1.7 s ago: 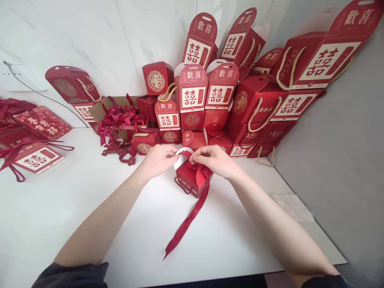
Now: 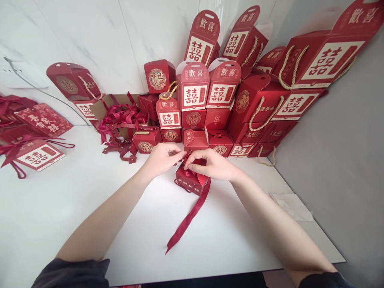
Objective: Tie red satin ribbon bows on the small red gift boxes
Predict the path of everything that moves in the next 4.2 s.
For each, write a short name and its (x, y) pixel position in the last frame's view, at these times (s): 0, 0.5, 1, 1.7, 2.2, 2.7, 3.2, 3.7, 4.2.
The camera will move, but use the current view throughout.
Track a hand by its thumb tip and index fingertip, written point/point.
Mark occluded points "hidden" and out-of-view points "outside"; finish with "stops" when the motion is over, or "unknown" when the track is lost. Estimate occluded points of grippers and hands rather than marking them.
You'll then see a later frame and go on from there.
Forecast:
small red gift box: (191, 177) (191, 176) (193, 176) (193, 178) (193, 175) (193, 175) (195, 176) (195, 174) (200, 175)
red satin ribbon: (202, 198) (203, 198) (204, 196) (205, 196) (208, 177) (209, 171) (208, 171) (204, 165) (206, 162)
left hand: (188, 153)/(185, 159) (185, 150)/(182, 155) (185, 163)/(185, 160) (189, 164)/(187, 160) (162, 139)/(160, 143) unknown
right hand: (191, 167)/(186, 171) (190, 158)/(195, 157) (190, 157)/(194, 165) (190, 159)/(195, 167) (208, 147)/(207, 152) (213, 170)/(213, 175) (217, 176)/(215, 179) (229, 165)/(227, 169) (250, 128)/(249, 128)

